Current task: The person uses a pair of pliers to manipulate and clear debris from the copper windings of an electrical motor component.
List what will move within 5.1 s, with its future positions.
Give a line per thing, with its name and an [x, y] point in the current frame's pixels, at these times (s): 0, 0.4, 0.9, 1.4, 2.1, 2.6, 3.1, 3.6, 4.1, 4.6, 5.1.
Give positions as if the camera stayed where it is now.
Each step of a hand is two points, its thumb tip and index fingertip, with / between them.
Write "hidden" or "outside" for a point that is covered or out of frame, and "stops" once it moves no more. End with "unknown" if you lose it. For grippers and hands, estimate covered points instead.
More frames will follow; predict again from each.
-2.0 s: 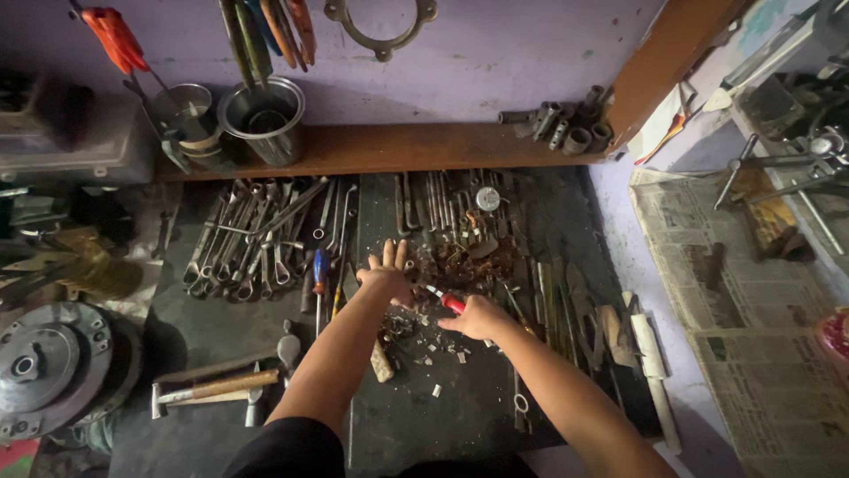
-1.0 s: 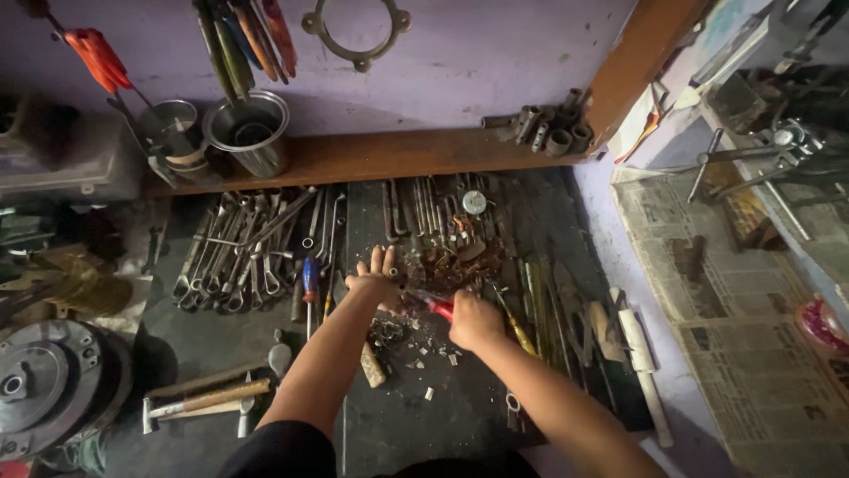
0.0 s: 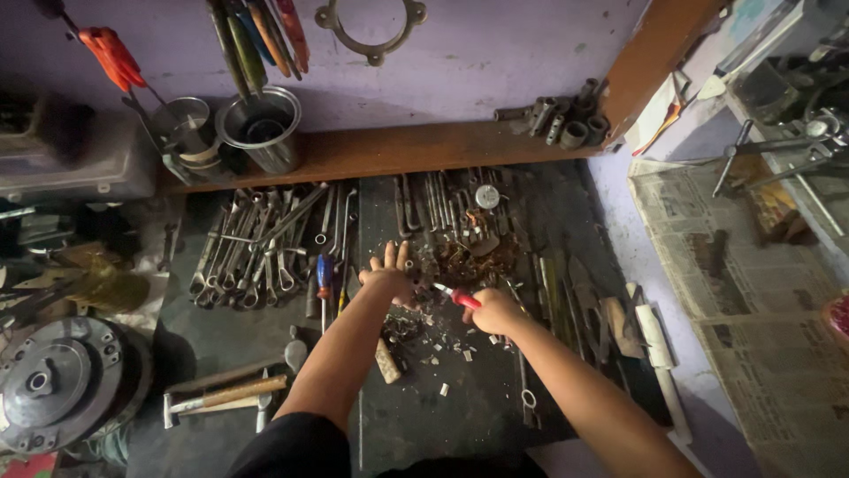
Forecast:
left hand: [419, 310]/[404, 243] [416, 311]/[407, 249] [419, 311]/[404, 245] [420, 308]/[405, 245] [425, 307]/[423, 267] [419, 310]/[404, 248] [409, 304]/[401, 244] [417, 307]/[400, 244] [410, 307]/[399, 243] [412, 309]/[402, 243] [413, 310]/[417, 260]
right hand: [478, 315]/[467, 321] [476, 316]/[458, 311] [464, 308]/[453, 310] [443, 325]/[474, 304] [454, 326]/[479, 316] [472, 308]/[474, 289] [474, 314]/[462, 316] [470, 310]/[465, 308] [450, 319]/[483, 317] [460, 320]/[474, 307] [475, 310]/[473, 294]

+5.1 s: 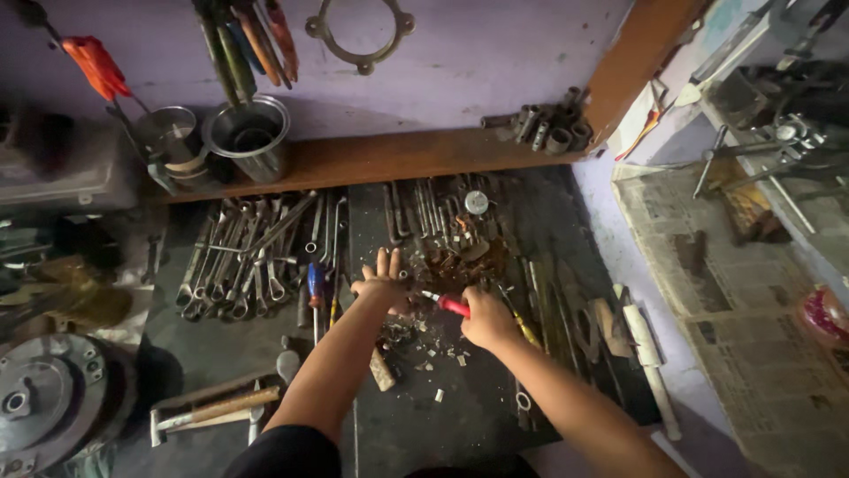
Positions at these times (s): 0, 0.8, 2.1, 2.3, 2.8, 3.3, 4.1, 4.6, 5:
left hand: [408, 318]/[411, 268] [408, 314]/[406, 257] [414, 312]/[403, 248] [424, 316]/[401, 246] [418, 319]/[397, 247] [420, 315]/[390, 249] [417, 319]/[394, 250] stops
right hand: [469, 317]/[467, 301] [438, 301]/[451, 308] [447, 325]/[459, 306] [445, 326]/[455, 299] [453, 330]/[456, 307] [446, 320]/[464, 299] [460, 319]/[469, 307] [452, 317]/[466, 302] [439, 304]/[457, 300]

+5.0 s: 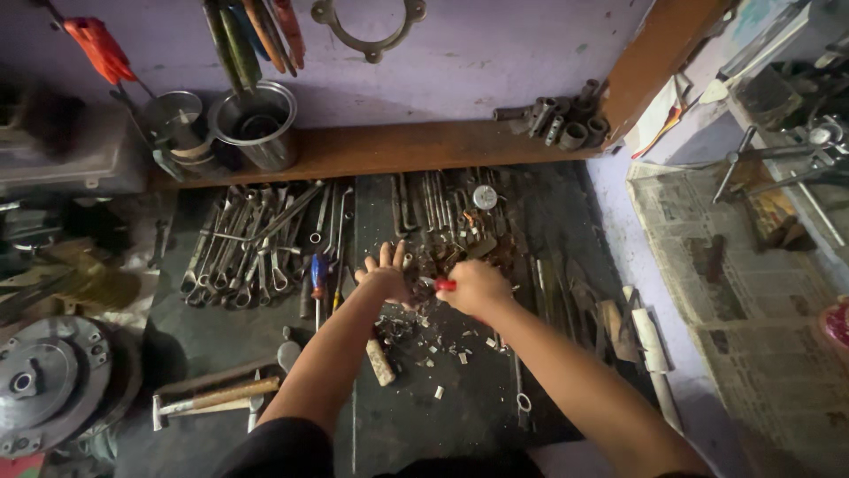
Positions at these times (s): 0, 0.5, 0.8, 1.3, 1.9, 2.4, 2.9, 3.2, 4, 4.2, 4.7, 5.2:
red-handled pliers: [446, 285] [450, 289] [450, 286] [450, 295] [453, 297] [451, 291] [448, 296] [450, 296] [452, 286] [449, 284] [451, 289] [469, 299]
right hand: [439, 296]/[458, 292] [443, 299]/[460, 303] [445, 293]/[462, 295] [444, 308]/[458, 293] [460, 317]/[463, 302] [454, 307]/[459, 301] [448, 309]/[453, 296] [466, 321]/[457, 317] [445, 305]/[466, 306] [443, 308]/[476, 308] [470, 299]/[469, 282] [483, 314]/[488, 289]

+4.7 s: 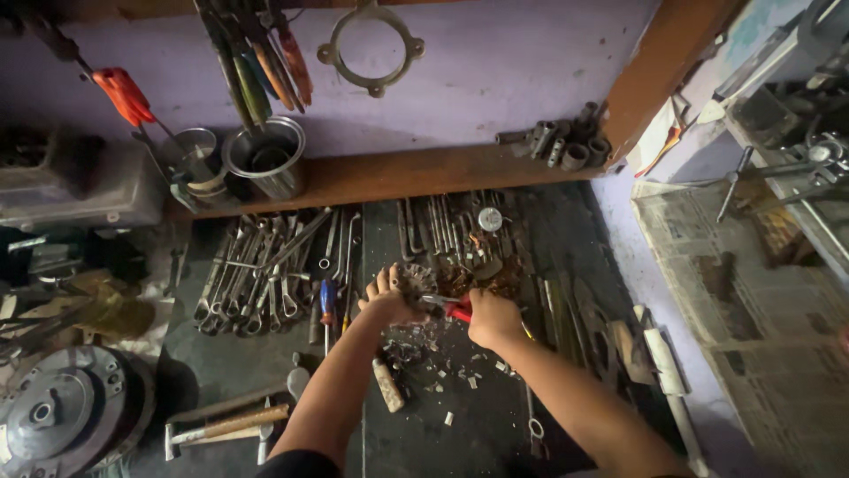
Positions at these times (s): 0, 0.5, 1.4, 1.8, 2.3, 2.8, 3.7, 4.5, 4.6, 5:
red-handled pliers: [456, 309] [474, 319] [463, 314] [449, 306] [436, 309] [434, 312] [452, 323] stops
round motor armature with copper windings: [415, 287] [417, 289] [426, 312] [411, 298] [407, 303] [404, 307] [416, 304] [415, 302] stops
left hand: [428, 323]/[393, 262] [424, 323]/[394, 259] [431, 290]/[412, 288] [402, 290]/[402, 292] [394, 299]/[401, 293] [394, 297]/[397, 290] [408, 295]/[411, 287] [411, 293]/[413, 282] [409, 294]/[411, 280] [416, 285]/[405, 273]
right hand: [476, 320]/[474, 303] [489, 333]/[492, 309] [462, 321]/[478, 319] [455, 317]/[466, 304] [441, 316]/[451, 313] [441, 323]/[451, 316] [453, 347]/[450, 336] [445, 339]/[453, 340] [447, 340]/[455, 332] [465, 332]/[469, 304]

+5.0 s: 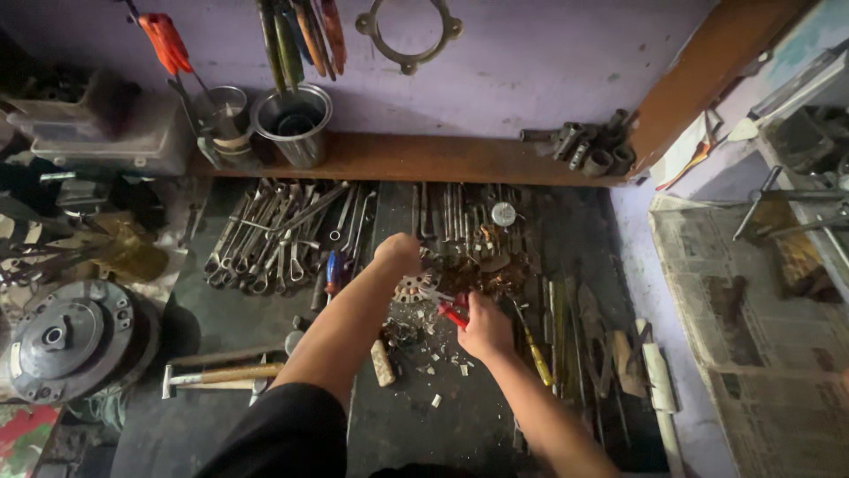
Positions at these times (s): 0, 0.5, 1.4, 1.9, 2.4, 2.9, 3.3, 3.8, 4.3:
red-handled pliers: [452, 311] [455, 305] [454, 301] [461, 305] [463, 305] [459, 310] [458, 307] [451, 305] [443, 293]
left hand: [421, 270]/[413, 256] [420, 270]/[417, 264] [420, 269]/[420, 262] [436, 268]/[426, 266] [435, 274]/[429, 274] [435, 275]/[428, 264] [424, 278]/[427, 270] [411, 275]/[409, 268] [412, 266]/[409, 262]
right hand: [462, 323]/[471, 296] [472, 320]/[466, 318] [470, 324]/[460, 323] [448, 325]/[479, 333] [449, 327]/[474, 332] [462, 328]/[480, 317] [476, 322]/[481, 302] [461, 330]/[446, 318] [454, 310]/[462, 313]

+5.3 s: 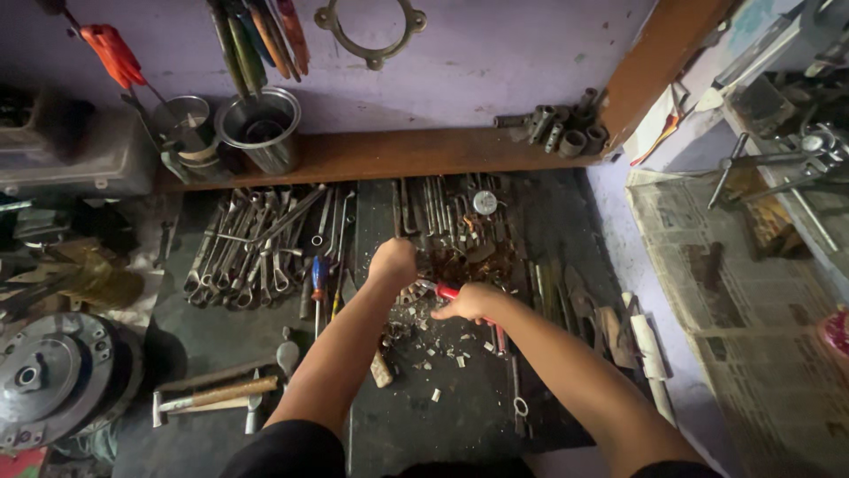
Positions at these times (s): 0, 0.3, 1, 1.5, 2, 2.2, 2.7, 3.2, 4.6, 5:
red-handled pliers: [447, 292] [448, 294] [450, 294] [448, 302] [454, 294] [450, 292] [450, 294] [447, 296] [443, 309] [452, 308]
round motor armature with copper windings: [410, 287] [411, 287] [411, 286] [413, 288] [413, 274] [411, 267] [412, 267] [407, 272] [411, 266] [409, 273]
left hand: [406, 266]/[408, 263] [407, 264]/[409, 261] [408, 267]/[407, 263] [412, 264]/[412, 261] [424, 264]/[420, 240] [412, 273]/[398, 237] [410, 279]/[389, 241] [413, 314]/[392, 249] [408, 311]/[391, 250] [413, 311]/[407, 269]
right hand: [434, 320]/[473, 318] [435, 323]/[468, 321] [456, 325]/[470, 311] [467, 321]/[469, 310] [464, 306]/[469, 295] [460, 308]/[453, 311] [462, 320]/[443, 308] [460, 317]/[440, 309] [452, 325]/[449, 317] [464, 323]/[457, 319]

